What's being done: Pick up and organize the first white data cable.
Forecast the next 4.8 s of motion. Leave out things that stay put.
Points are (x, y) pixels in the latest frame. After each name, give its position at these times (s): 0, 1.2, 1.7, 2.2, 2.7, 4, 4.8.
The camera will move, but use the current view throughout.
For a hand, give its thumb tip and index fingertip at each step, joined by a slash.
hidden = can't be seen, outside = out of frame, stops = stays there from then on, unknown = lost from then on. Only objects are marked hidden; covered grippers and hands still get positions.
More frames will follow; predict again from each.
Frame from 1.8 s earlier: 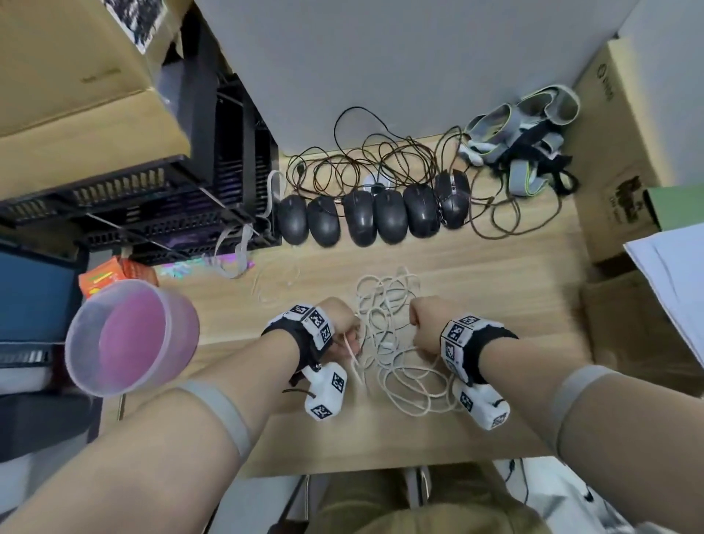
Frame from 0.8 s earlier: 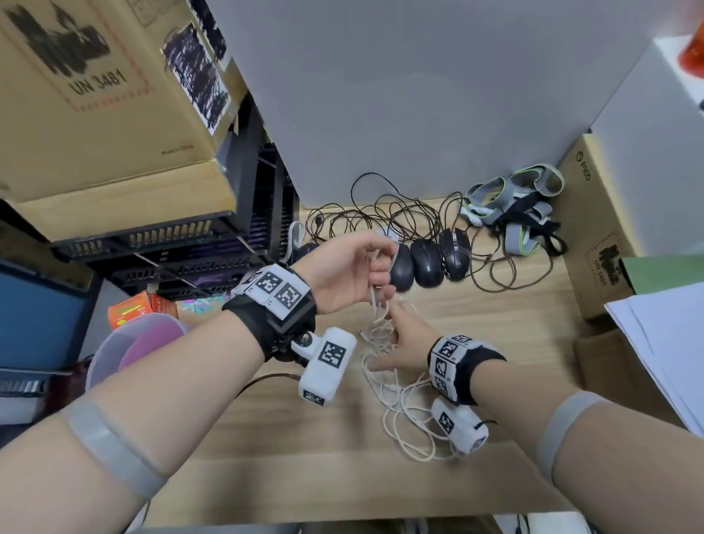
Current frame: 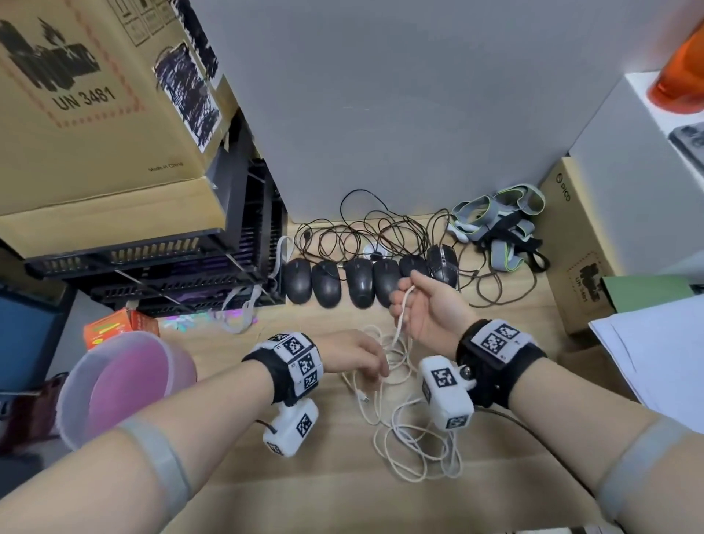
white data cable: (400, 380) (400, 387) (403, 379) (403, 391) stops
left hand: (379, 373)/(387, 380) (367, 251)/(363, 289) (373, 250)/(362, 277) (361, 272)/(361, 289) (386, 309)/(362, 332) (390, 308)/(385, 318) (387, 305)/(371, 325)
right hand: (412, 273)/(403, 287) (381, 285)/(385, 309) (403, 279)/(399, 281) (382, 302)/(386, 316) (387, 302)/(391, 317) (378, 342)/(386, 343) (403, 322)/(414, 330)

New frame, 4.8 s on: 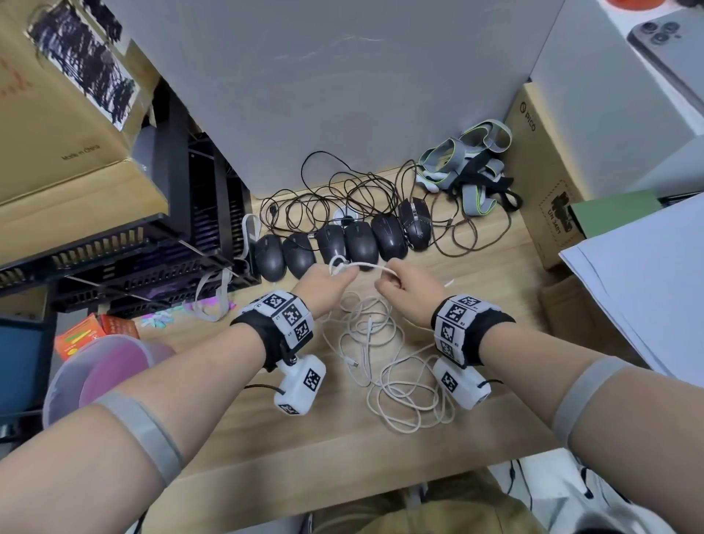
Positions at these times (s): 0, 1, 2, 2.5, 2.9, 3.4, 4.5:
white data cable: (383, 352) (370, 329) (376, 347) (360, 323) (368, 337) (374, 339) (370, 329)
left hand: (358, 267)/(343, 290) (355, 238)/(349, 262) (352, 243)/(341, 270) (343, 256)/(347, 265) (341, 261)/(335, 273) (371, 281)/(355, 299) (383, 294)/(350, 300)
right hand: (377, 281)/(389, 288) (332, 320)/(355, 333) (372, 275)/(371, 287) (348, 328)/(355, 320) (373, 332)/(388, 342) (366, 282)/(396, 297) (366, 315)/(384, 325)

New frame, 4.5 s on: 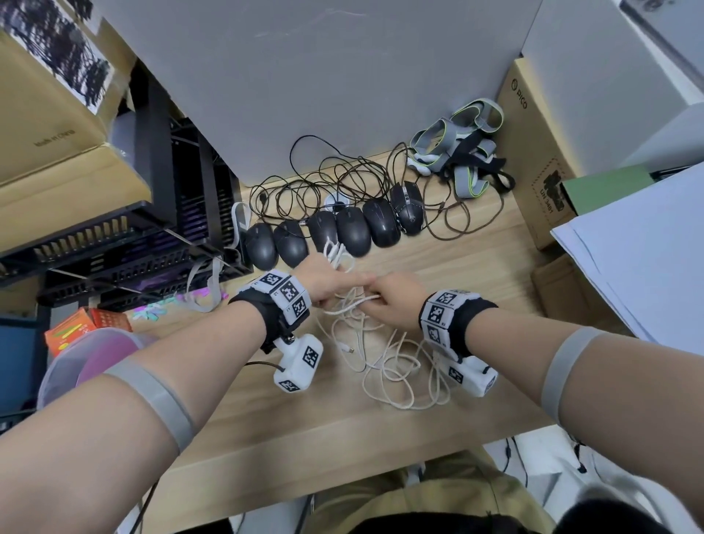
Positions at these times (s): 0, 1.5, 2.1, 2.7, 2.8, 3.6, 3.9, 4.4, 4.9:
white data cable: (363, 314) (354, 292) (351, 308) (350, 284) (345, 279) (337, 256) (343, 287) (351, 284) (350, 289)
left hand: (375, 278)/(342, 285) (350, 218)/(355, 261) (364, 260)/(343, 280) (369, 258)/(347, 278) (363, 243)/(359, 272) (355, 243)/(347, 264) (365, 254)/(338, 292) (356, 279)/(345, 292) (347, 297)/(348, 307)
right hand: (359, 301)/(377, 310) (356, 312)/(366, 320) (342, 304)/(351, 311) (380, 270)/(386, 283) (372, 278)/(376, 289) (342, 305)/(357, 320) (345, 299)/(360, 306) (348, 279)/(369, 283) (356, 269)/(363, 277)

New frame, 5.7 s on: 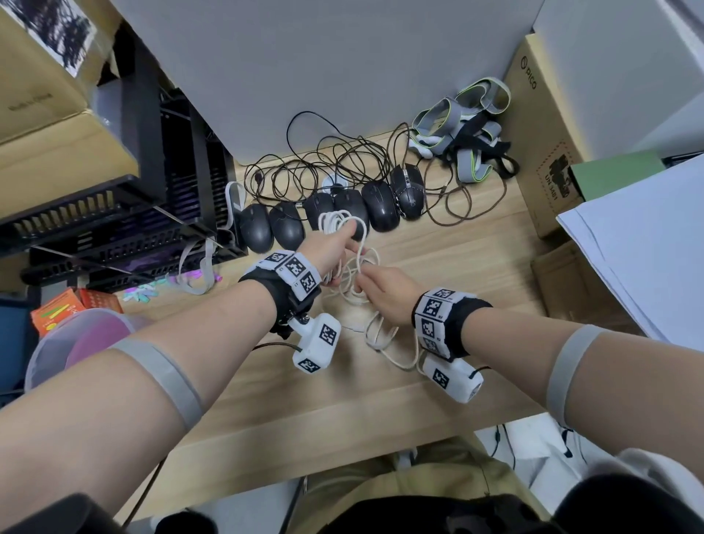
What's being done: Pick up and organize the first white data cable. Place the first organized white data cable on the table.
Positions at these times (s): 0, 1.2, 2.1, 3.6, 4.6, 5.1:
white data cable: (345, 248) (347, 259) (349, 246) (351, 260) (335, 296) (275, 327)
left hand: (356, 221)/(365, 252) (377, 243)/(343, 278) (370, 241)/(352, 263) (384, 242)/(350, 286) (358, 318)/(336, 320) (281, 346)/(266, 348)
right hand: (358, 275)/(361, 290) (355, 274)/(366, 286) (395, 241)/(397, 260) (361, 274)/(366, 279) (332, 301)/(334, 288) (284, 287)/(277, 290)

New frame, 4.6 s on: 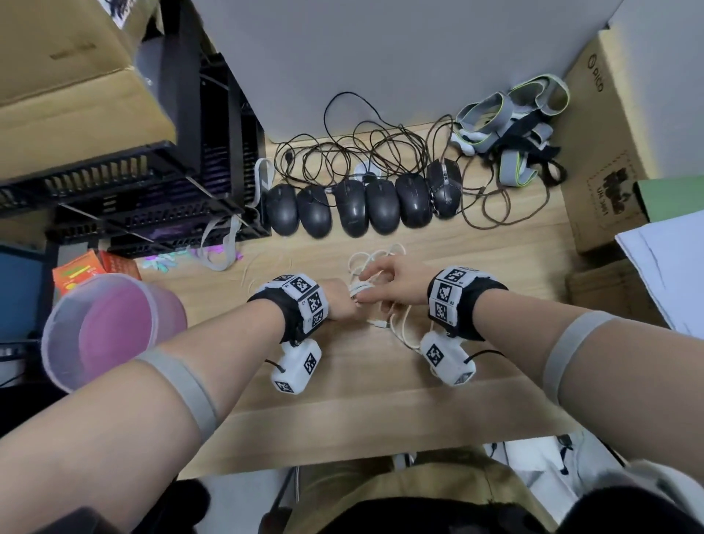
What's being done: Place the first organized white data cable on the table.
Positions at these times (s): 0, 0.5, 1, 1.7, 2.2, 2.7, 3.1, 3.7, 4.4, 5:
white data cable: (359, 290) (291, 312) (291, 321) (350, 258) (390, 256) (390, 269) (383, 261) (371, 249) stops
thin white twist tie: hidden (282, 261) (280, 276) (336, 276) (384, 276) (392, 275) (398, 274) (389, 260) (388, 261) hidden
left hand: (379, 315)/(355, 313) (296, 333)/(280, 333) (285, 341)/(277, 347) (344, 270)/(347, 284) (407, 234)/(374, 273) (395, 226)/(375, 284) (384, 218)/(371, 276) (391, 224)/(367, 261) (387, 227)/(364, 263) (389, 231)/(369, 267)
right hand: (356, 294)/(360, 282) (306, 274)/(298, 276) (293, 290)/(291, 296) (356, 273)/(363, 279) (391, 281)/(393, 285) (393, 265)/(382, 254) (388, 271)/(392, 278) (389, 270)/(389, 272) stops

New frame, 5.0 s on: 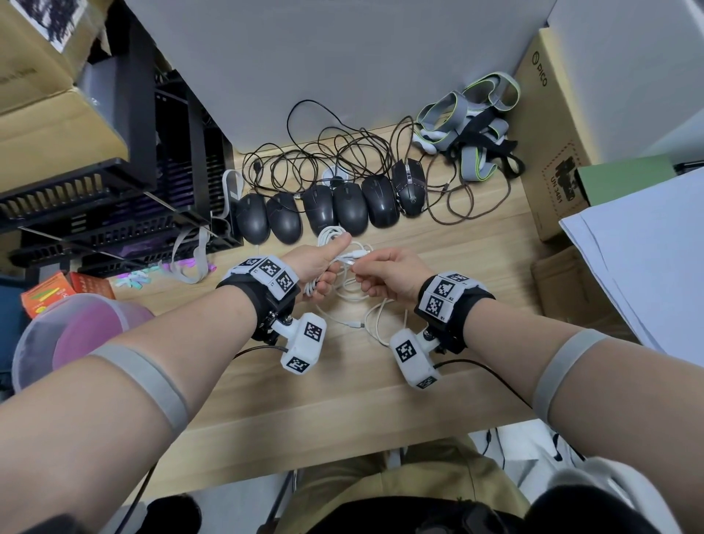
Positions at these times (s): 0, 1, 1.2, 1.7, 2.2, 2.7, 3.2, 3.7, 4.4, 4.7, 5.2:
white data cable: (333, 252) (332, 249) (337, 251) (337, 244) (341, 237) (348, 250) (350, 246) (351, 260) (351, 267) (358, 270) (480, 253)
left hand: (352, 233)/(334, 269) (372, 250)/(343, 273) (373, 275)/(350, 282) (367, 261)/(353, 264) (361, 249)/(349, 257) (366, 240)/(350, 277) (370, 241)/(358, 270) (367, 240)/(359, 267) (358, 253)/(364, 276) (353, 266)/(369, 279) (377, 260)/(375, 271)
right hand: (353, 268)/(353, 272) (347, 270)/(345, 272) (354, 274)/(353, 276) (368, 273)/(361, 270) (389, 268)/(380, 266) (354, 269)/(354, 280) (359, 264)/(359, 278) (356, 264)/(372, 266) (362, 270)/(358, 279) (368, 274)/(369, 285) (474, 269)/(471, 278)

